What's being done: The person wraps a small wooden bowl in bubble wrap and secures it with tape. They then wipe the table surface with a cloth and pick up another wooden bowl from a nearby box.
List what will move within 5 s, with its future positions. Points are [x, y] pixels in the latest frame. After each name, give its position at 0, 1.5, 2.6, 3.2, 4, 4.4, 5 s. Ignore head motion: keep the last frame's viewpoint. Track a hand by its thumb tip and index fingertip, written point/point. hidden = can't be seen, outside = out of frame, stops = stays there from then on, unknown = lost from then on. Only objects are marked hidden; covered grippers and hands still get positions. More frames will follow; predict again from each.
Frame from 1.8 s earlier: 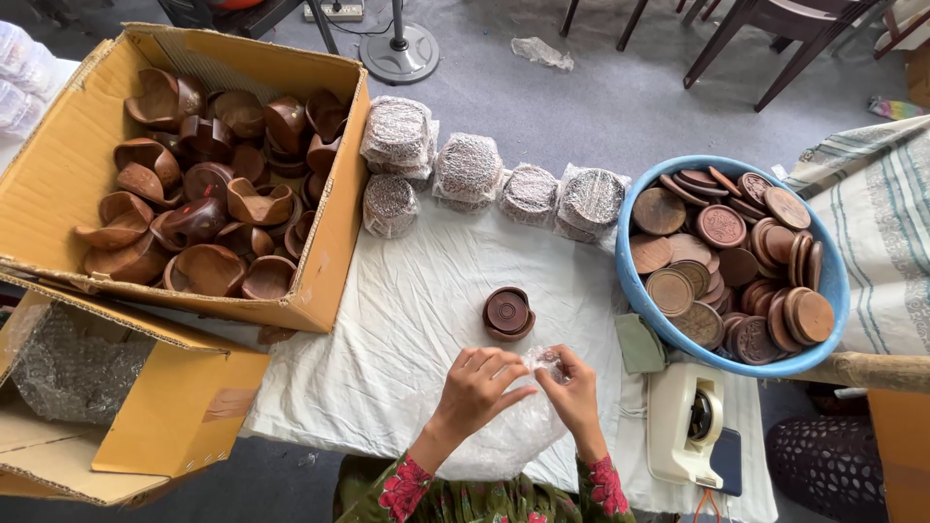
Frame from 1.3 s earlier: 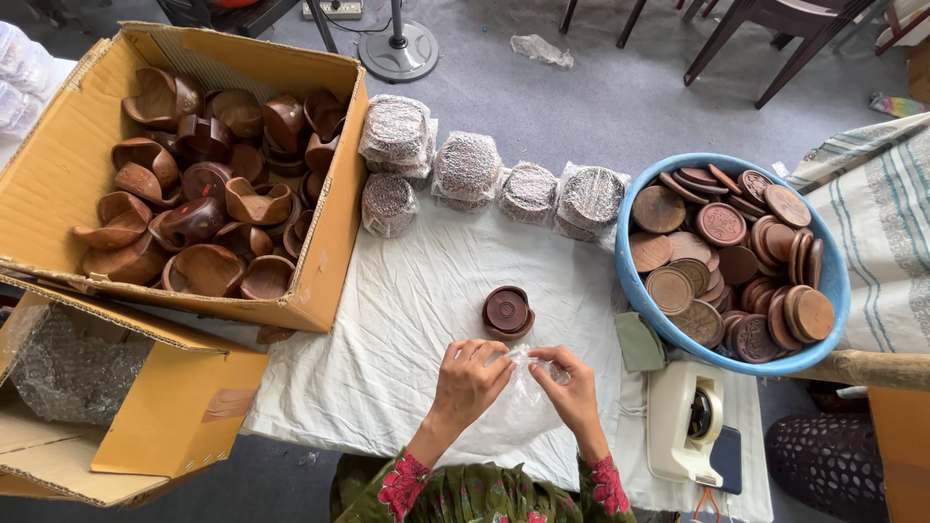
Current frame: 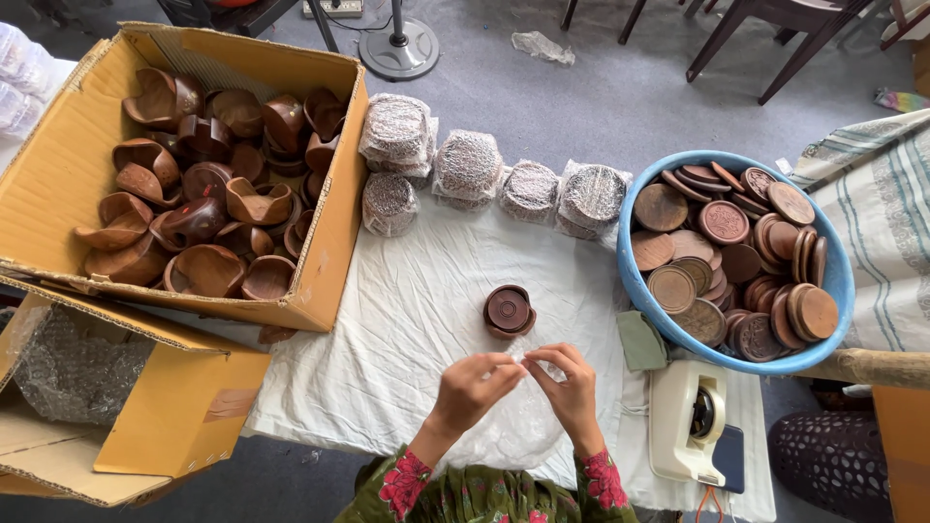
clear bubble wrap sheet: [517, 418] [525, 401] [522, 409] [528, 417] [550, 391] [555, 405] [566, 419]
left hand: [522, 377]/[516, 369] [526, 375]/[514, 348] [522, 362]/[523, 352] [529, 367]/[522, 354] [524, 368]/[515, 356] [525, 390]/[519, 369] [555, 377]/[542, 372]
right hand: [527, 363]/[530, 354] [548, 356]/[554, 348] [539, 376]/[530, 357] [528, 378]/[542, 375] [604, 340]/[598, 342] [610, 340]/[603, 340] [562, 355]/[563, 359]

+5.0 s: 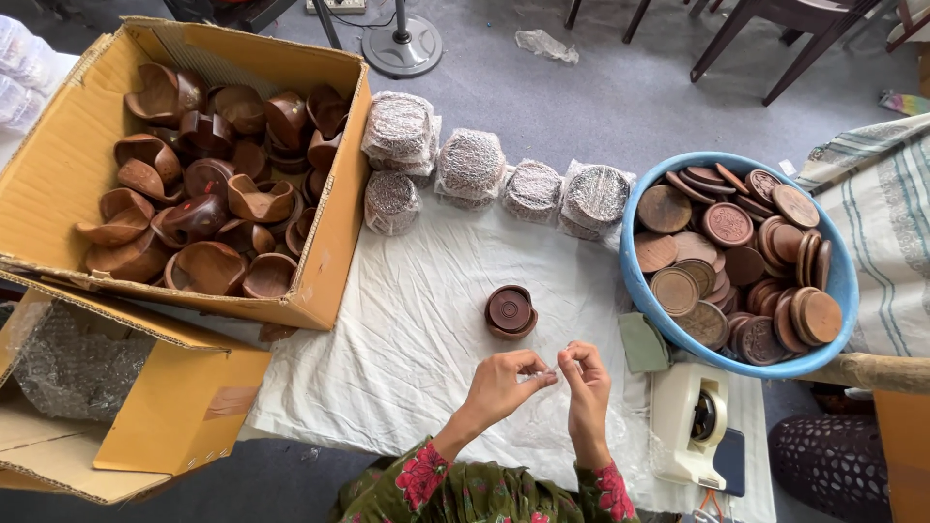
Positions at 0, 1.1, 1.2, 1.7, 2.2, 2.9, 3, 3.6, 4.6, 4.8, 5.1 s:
clear bubble wrap sheet: [567, 421] [548, 424] [556, 429] [544, 436] [541, 441] [535, 380] [536, 390] [519, 395] [566, 412] [568, 411] [551, 413]
left hand: [556, 379]/[543, 374] [501, 371]/[496, 367] [502, 370]/[499, 367] [496, 366]/[490, 361] [498, 371]/[493, 366] [486, 348]/[484, 349] [486, 340]/[487, 340] [477, 334]/[486, 338] [504, 334]/[516, 351] [532, 350]/[526, 343] [531, 350]/[532, 333]
right hand: [563, 357]/[564, 361] [661, 326]/[676, 316] [670, 324]/[677, 314] [708, 328]/[717, 315] [682, 332]/[690, 332] [649, 321]/[669, 312] [575, 338]/[592, 303] [532, 357]/[542, 356] [553, 348]/[559, 337] [552, 350]/[555, 342] [558, 339]/[551, 317]

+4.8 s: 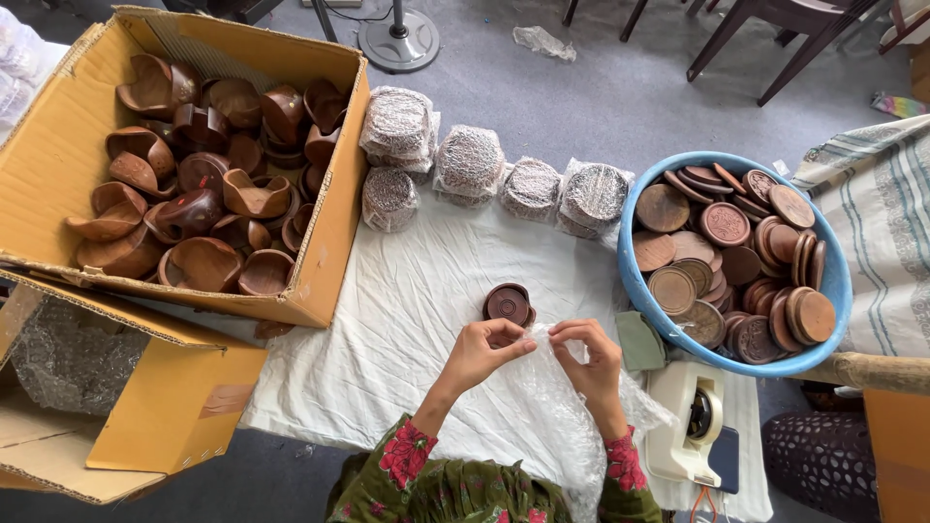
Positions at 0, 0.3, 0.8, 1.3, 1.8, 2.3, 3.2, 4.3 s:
clear bubble wrap sheet: [567, 407] [550, 408] [553, 402] [539, 409] [542, 409] [541, 409] [512, 376] [518, 375]
left hand: [532, 346]/[525, 338] [530, 346]/[531, 328] [523, 338]/[525, 339] [526, 346]/[525, 336] [527, 343]/[527, 335] [535, 348]/[532, 342] [505, 318]/[487, 274] [466, 306]/[468, 304]
right hand: [551, 346]/[554, 338] [557, 335]/[550, 313] [537, 360]/[546, 338] [543, 360]/[550, 325] [550, 351]/[546, 344] [546, 345]/[540, 347] [523, 320]/[523, 313] [578, 331]/[568, 329]

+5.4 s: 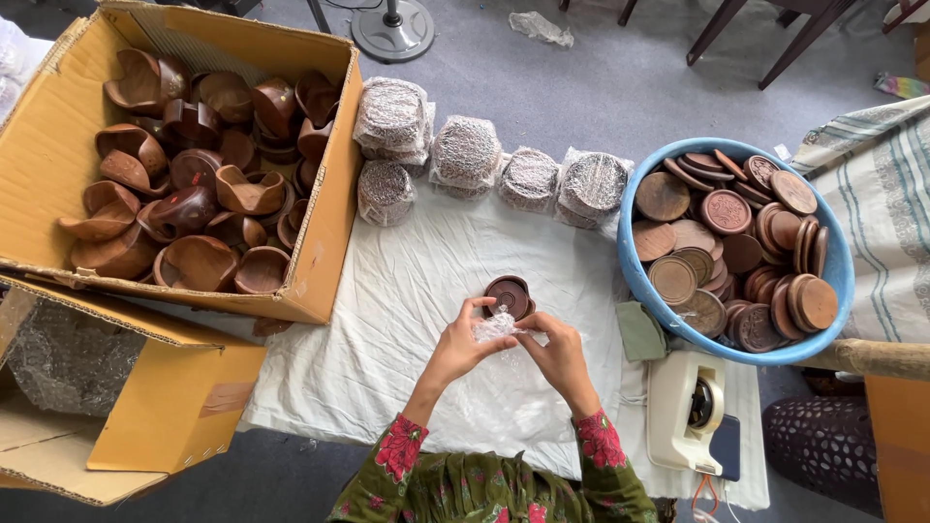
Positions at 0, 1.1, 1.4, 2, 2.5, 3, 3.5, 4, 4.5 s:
clear bubble wrap sheet: [504, 370] [510, 369] [509, 369] [508, 359] [525, 363] [538, 327] [410, 381] [391, 332] [482, 295]
small dark wooden bowl holding coasters: [509, 298] [509, 298] [509, 298] [509, 298] [509, 298] [509, 298] [509, 298] [509, 306] [573, 324]
left hand: [515, 344]/[489, 299] [518, 344]/[489, 320] [518, 344]/[492, 323] [514, 351]/[498, 325] [503, 330]/[502, 323] [484, 305]/[477, 300] [439, 338]/[443, 346] [434, 302]/[415, 310] [509, 236]/[489, 235]
right hand: [519, 333]/[521, 322] [522, 332]/[523, 325] [522, 330]/[523, 326] [534, 319]/[534, 319] [561, 311]/[551, 300] [491, 366]/[505, 325] [577, 317]/[567, 322] [494, 333]/[509, 272] [558, 316]/[576, 304]

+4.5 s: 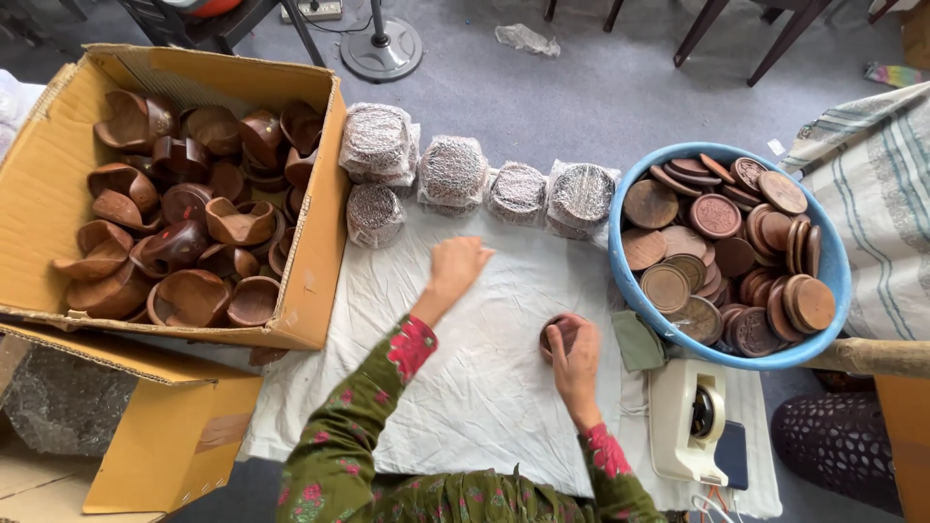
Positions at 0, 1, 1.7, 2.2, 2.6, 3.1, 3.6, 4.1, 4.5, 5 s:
clear bubble wrap sheet: [472, 312] [484, 333] [525, 329] [517, 385] [506, 399] [503, 382] [474, 364] [470, 341] [475, 341] [478, 341]
left hand: [494, 252]/[475, 251] [485, 331]/[487, 318] [491, 404]/[458, 360] [467, 334]/[483, 331] [471, 344]/[465, 325] [456, 363]/[447, 335] [425, 321]/[414, 311] [447, 310]/[434, 304] [500, 358]/[483, 301] [501, 360]/[485, 300]
right hand: [549, 329]/[567, 316] [499, 298]/[487, 289] [526, 292]/[549, 252] [518, 382]/[486, 321] [534, 390]/[513, 340] [529, 325]/[528, 323] [509, 312]/[510, 316] [493, 291]/[503, 302] [495, 292]/[507, 290] [540, 363]/[553, 305]

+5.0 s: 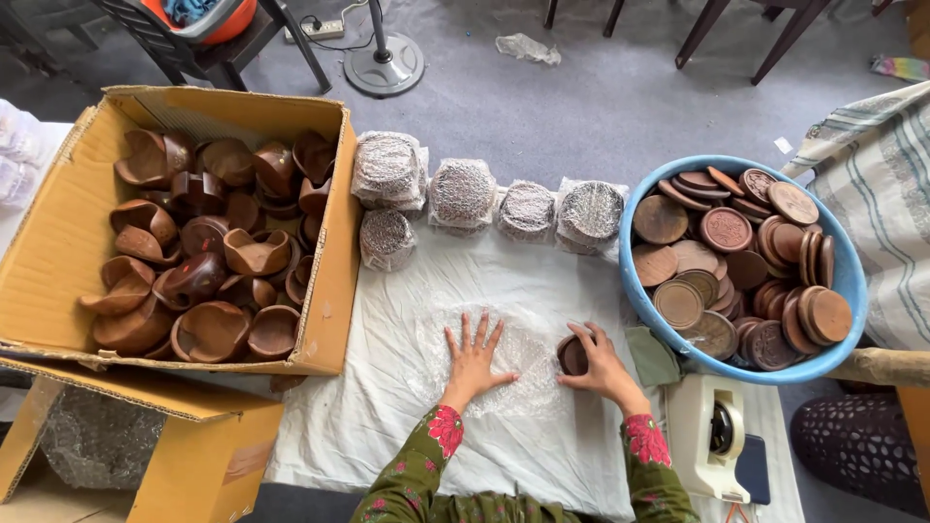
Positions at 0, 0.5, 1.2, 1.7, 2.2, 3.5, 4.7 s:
clear bubble wrap sheet: [494, 360] [493, 361] [487, 358] [454, 374] [454, 374] [516, 356] [518, 348]
small dark wooden bowl holding coasters: [578, 356] [575, 335] [507, 337] [507, 340] [507, 351] [514, 340] [512, 340]
left hand: [518, 379]/[500, 319] [521, 375]/[500, 316] [515, 373]/[483, 312] [523, 371]/[483, 306] [518, 377]/[478, 317] [510, 379]/[499, 309] [521, 368]/[496, 310]
right hand: [559, 384]/[569, 324] [553, 364]/[588, 305] [495, 361]/[520, 306] [519, 330]/[505, 326] [502, 358]/[499, 335] [520, 338]/[523, 327] [515, 339]/[533, 317]

